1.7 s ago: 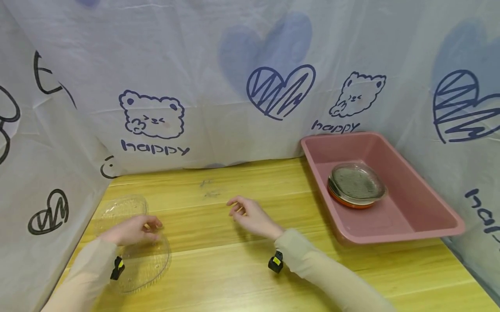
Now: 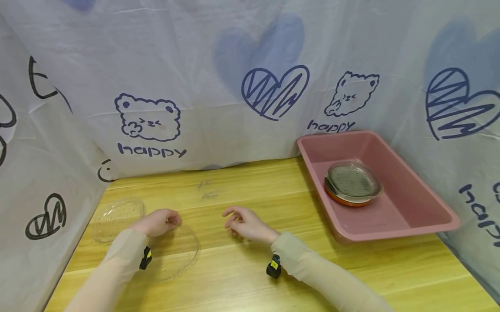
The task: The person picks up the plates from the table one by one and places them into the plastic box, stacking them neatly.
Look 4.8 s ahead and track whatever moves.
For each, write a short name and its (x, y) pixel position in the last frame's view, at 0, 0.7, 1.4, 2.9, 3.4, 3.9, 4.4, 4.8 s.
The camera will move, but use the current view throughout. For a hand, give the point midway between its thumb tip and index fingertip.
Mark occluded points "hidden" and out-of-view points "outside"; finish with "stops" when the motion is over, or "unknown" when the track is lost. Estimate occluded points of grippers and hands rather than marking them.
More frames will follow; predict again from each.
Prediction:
clear oval glass plate: (172, 252) (208, 235) (220, 224) (241, 193) (246, 195) (246, 200) (250, 204) (250, 204)
left hand: (180, 223) (200, 214) (207, 207) (224, 179) (229, 180) (229, 185) (233, 189) (233, 189)
right hand: (226, 216) (239, 208) (245, 206) (259, 190) (260, 183) (261, 187) (260, 193) (262, 193)

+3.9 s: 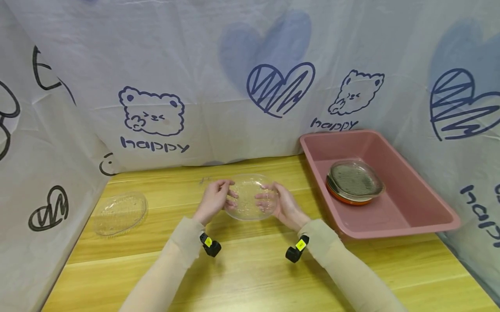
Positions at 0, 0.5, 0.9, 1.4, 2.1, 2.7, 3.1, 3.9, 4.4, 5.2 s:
clear oval glass plate: (249, 197) (253, 201) (253, 201) (258, 192) (283, 169) (320, 156) (341, 155) (351, 161) (362, 165) (361, 171)
left hand: (232, 181) (236, 185) (235, 185) (233, 177) (246, 162) (282, 165) (310, 181) (333, 209) stops
right hand: (263, 184) (263, 190) (264, 190) (270, 182) (295, 161) (329, 152) (348, 150) (359, 157) (369, 157) (367, 160)

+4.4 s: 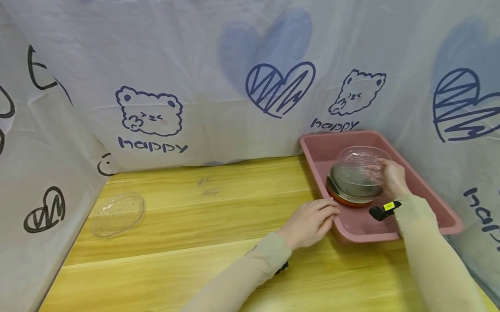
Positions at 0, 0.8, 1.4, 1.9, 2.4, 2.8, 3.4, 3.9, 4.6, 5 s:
clear oval glass plate: (363, 166) (362, 173) (361, 174) (359, 176) (356, 177) (354, 178) stops
right hand: (370, 158) (368, 161) (371, 161) (374, 163) (372, 170) (369, 173) (367, 177) (368, 170) (337, 148) (303, 144)

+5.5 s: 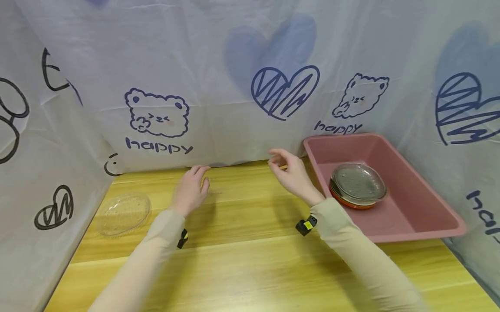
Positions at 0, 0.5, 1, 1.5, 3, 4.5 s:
clear oval glass plate: (124, 215) (124, 215) (124, 215) (124, 215) (125, 213) (143, 211)
left hand: (210, 171) (158, 177) (132, 187) (125, 195) (127, 205) (124, 210)
right hand: (267, 157) (244, 172) (235, 182) (233, 189) (229, 196) (226, 200)

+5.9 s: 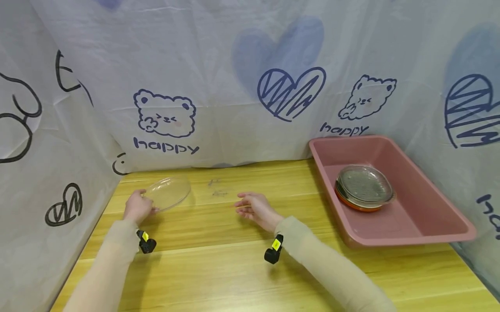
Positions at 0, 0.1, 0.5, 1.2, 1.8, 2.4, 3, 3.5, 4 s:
clear oval glass plate: (166, 194) (170, 193) (192, 185) (232, 183) (251, 193) (254, 197) (258, 195) (267, 187) (289, 170)
left hand: (151, 193) (155, 190) (175, 179) (213, 173) (232, 179) (236, 185) (237, 183) (241, 177) (252, 169)
right hand: (239, 196) (241, 195) (252, 190) (261, 185) (265, 182) (263, 187) (268, 186) (277, 177) (298, 162)

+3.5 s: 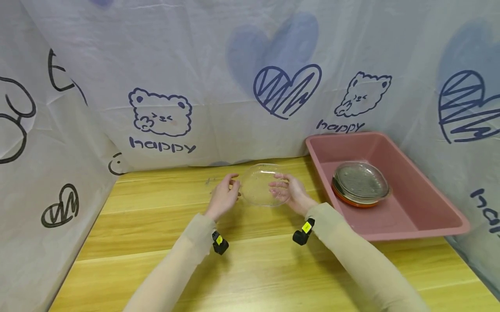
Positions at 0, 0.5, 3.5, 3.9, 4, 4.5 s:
clear oval glass plate: (264, 185) (286, 168) hidden (369, 175) stops
left hand: (238, 175) (249, 167) (334, 209) stops
right hand: (274, 175) (295, 160) unknown

